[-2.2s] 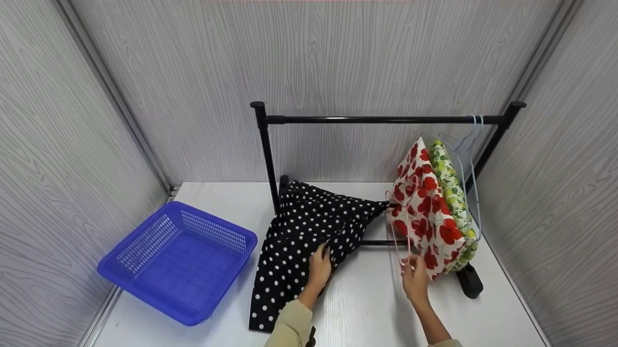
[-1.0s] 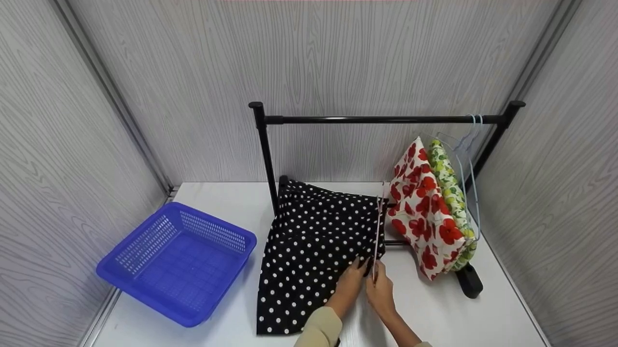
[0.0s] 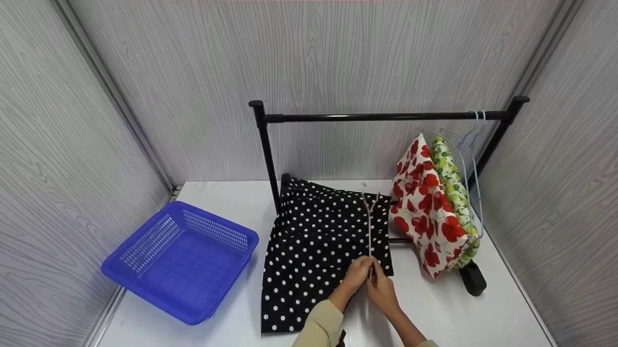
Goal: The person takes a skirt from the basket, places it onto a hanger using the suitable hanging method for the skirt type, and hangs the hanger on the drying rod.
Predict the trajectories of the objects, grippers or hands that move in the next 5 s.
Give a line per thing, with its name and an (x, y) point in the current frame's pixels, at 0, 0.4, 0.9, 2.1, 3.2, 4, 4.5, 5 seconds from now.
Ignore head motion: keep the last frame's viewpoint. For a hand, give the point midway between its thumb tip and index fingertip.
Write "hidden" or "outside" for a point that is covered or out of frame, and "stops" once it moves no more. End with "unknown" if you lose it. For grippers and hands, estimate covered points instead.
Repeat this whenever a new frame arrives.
black polka-dot skirt: (321, 248) (321, 247) (319, 247) (322, 247) (332, 245) (339, 246) stops
pink wire hanger: (370, 227) (359, 227) (359, 227) (333, 225) (317, 224) (313, 222) (336, 224) (347, 224)
left hand: (370, 255) (363, 254) (363, 255) (340, 251) (326, 250) (320, 248) (339, 250) (346, 246)
right hand: (368, 263) (383, 254) (382, 249) (382, 235) (397, 239) (400, 252) (387, 257) (343, 262)

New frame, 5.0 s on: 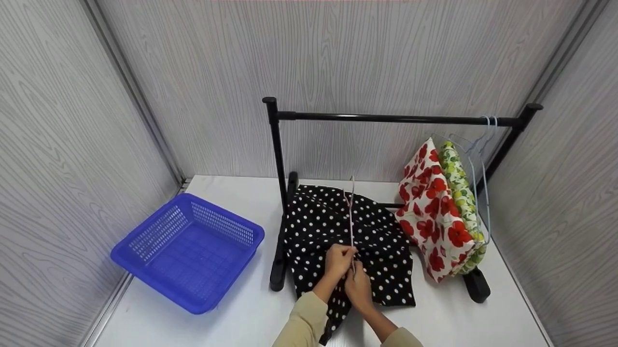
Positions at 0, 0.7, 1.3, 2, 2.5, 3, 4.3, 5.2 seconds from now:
black polka-dot skirt: (343, 241) (343, 241) (347, 248) (357, 241) (362, 246) (357, 235) (398, 213) hidden
pink wire hanger: (351, 222) (372, 210) (366, 196) (386, 185) (390, 187) (382, 185) (436, 166) hidden
left hand: (349, 245) (318, 232) (322, 226) (325, 254) (334, 256) (339, 259) (282, 253) unknown
right hand: (345, 260) (373, 248) (381, 246) (400, 236) (405, 237) (400, 239) (442, 215) unknown

